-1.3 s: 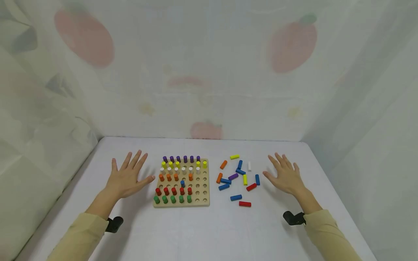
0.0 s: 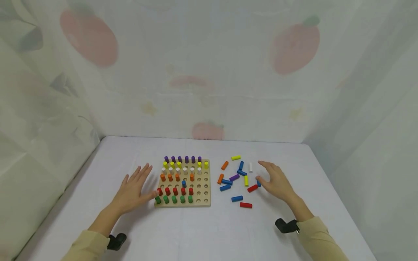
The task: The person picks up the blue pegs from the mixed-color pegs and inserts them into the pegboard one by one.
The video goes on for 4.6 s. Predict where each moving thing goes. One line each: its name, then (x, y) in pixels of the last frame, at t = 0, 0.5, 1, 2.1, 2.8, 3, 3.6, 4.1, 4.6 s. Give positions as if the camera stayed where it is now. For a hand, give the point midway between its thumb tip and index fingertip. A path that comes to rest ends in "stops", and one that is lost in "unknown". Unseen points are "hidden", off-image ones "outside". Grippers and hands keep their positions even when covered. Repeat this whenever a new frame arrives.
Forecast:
left hand: (150, 180) (152, 186) (153, 192) (157, 193) (157, 193) unknown
right hand: (253, 171) (247, 178) (242, 183) (231, 197) (230, 200) (229, 200) (229, 201) (228, 201) (226, 198)

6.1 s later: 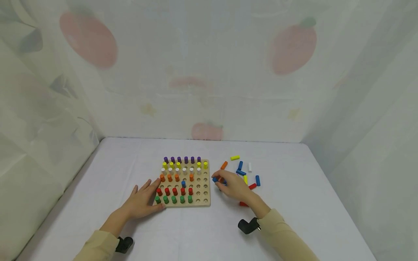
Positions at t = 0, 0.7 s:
blue wooden peg: (216, 179) (205, 174)
right hand: (209, 182) (198, 175)

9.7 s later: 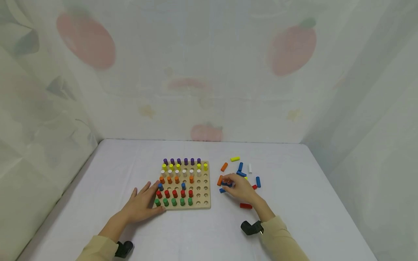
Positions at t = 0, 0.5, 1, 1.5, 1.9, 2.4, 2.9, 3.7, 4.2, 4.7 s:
blue wooden peg: (223, 190) (223, 190) (224, 190) (225, 191) (226, 191) (226, 189) (224, 189) (220, 183) (216, 178) (213, 176)
right hand: (218, 185) (219, 188) (219, 190) (218, 193) (218, 194) (218, 193) (217, 191) (211, 184) (209, 180) (206, 179)

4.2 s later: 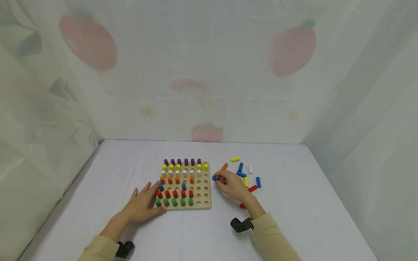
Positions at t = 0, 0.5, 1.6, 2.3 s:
blue wooden peg: (216, 178) (214, 177) (202, 177) (194, 176)
right hand: (209, 181) (206, 179) (195, 179) (187, 176)

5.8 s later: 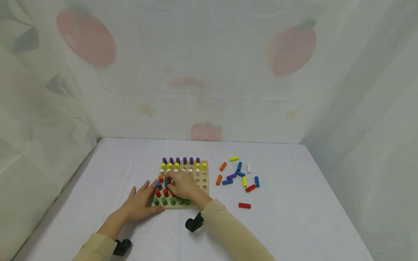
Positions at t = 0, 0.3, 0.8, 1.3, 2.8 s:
right hand: (160, 184) (160, 184) (160, 184) (160, 184) (166, 177)

